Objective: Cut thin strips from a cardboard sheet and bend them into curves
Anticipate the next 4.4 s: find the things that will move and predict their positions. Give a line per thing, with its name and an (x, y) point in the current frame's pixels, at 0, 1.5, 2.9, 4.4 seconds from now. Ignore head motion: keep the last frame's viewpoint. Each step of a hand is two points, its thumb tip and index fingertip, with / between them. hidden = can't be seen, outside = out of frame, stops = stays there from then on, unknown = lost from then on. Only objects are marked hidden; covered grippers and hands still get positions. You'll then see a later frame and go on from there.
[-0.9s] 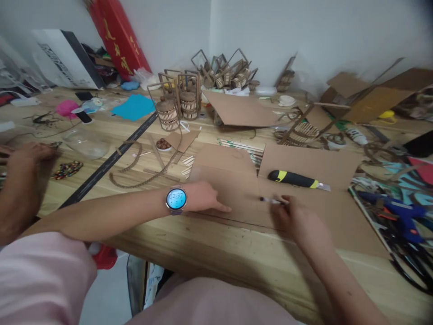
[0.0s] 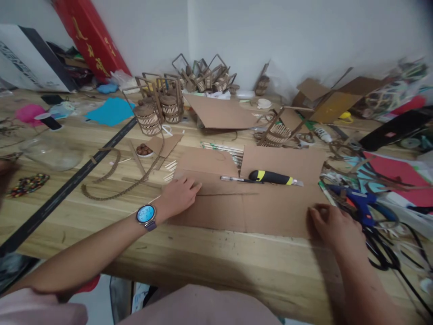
large flattened cardboard sheet: (250, 191) (236, 187) (236, 188) (239, 186)
yellow and black utility knife: (275, 178) (261, 188) (279, 222) (267, 230)
thin dark rod: (210, 194) (195, 184) stops
left hand: (194, 194)/(200, 186) (207, 203)/(206, 192) (207, 203)/(206, 192) (208, 200)/(208, 190)
right hand: (310, 209)/(318, 209) (268, 183)/(266, 183) (284, 205)/(276, 200) (265, 226)/(259, 207)

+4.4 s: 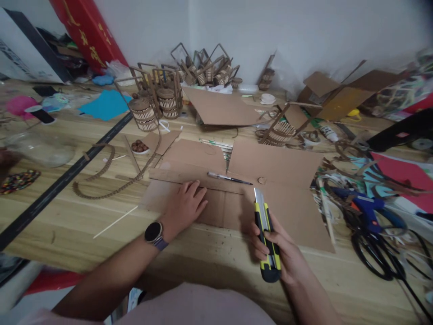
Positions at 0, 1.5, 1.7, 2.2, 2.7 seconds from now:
yellow and black utility knife: (265, 237) (272, 222) (279, 221) stops
right hand: (263, 232)/(258, 210) (238, 221)/(235, 223) (244, 221)/(233, 221) (245, 220)/(232, 221) (248, 221)/(233, 222)

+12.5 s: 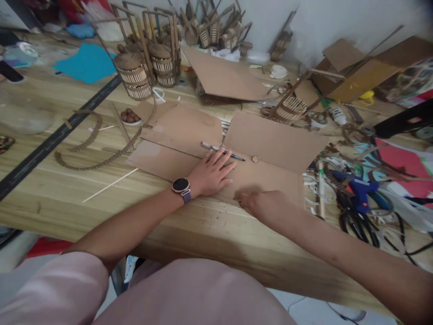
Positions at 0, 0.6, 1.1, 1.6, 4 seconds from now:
left hand: (231, 181)/(234, 163) (230, 181)/(233, 163) (229, 181)/(233, 163) (230, 181)/(234, 164) (229, 165)/(233, 156)

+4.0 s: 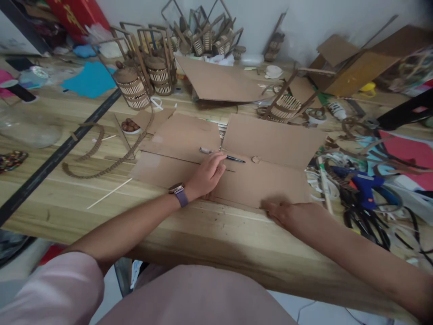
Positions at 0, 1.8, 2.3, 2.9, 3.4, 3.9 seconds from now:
large flattened cardboard sheet: (230, 166) (240, 173) stops
yellow and black utility knife: hidden hidden (255, 203) (276, 208) (295, 215) (245, 203)
left hand: (225, 166)/(229, 158) (203, 177)/(203, 160) stops

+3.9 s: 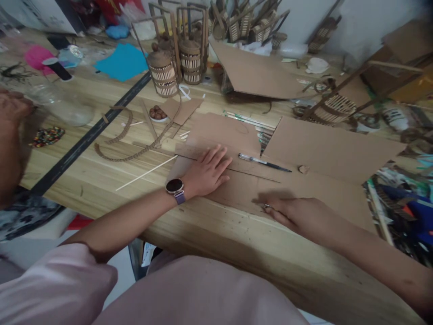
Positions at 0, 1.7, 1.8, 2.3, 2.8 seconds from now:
yellow and black utility knife: (272, 210) (250, 205) (233, 201) (257, 206) (290, 212)
right hand: (268, 209)/(256, 204) (249, 206)/(248, 202) (236, 202)/(239, 204) (231, 196)/(227, 200) (241, 201)/(231, 202)

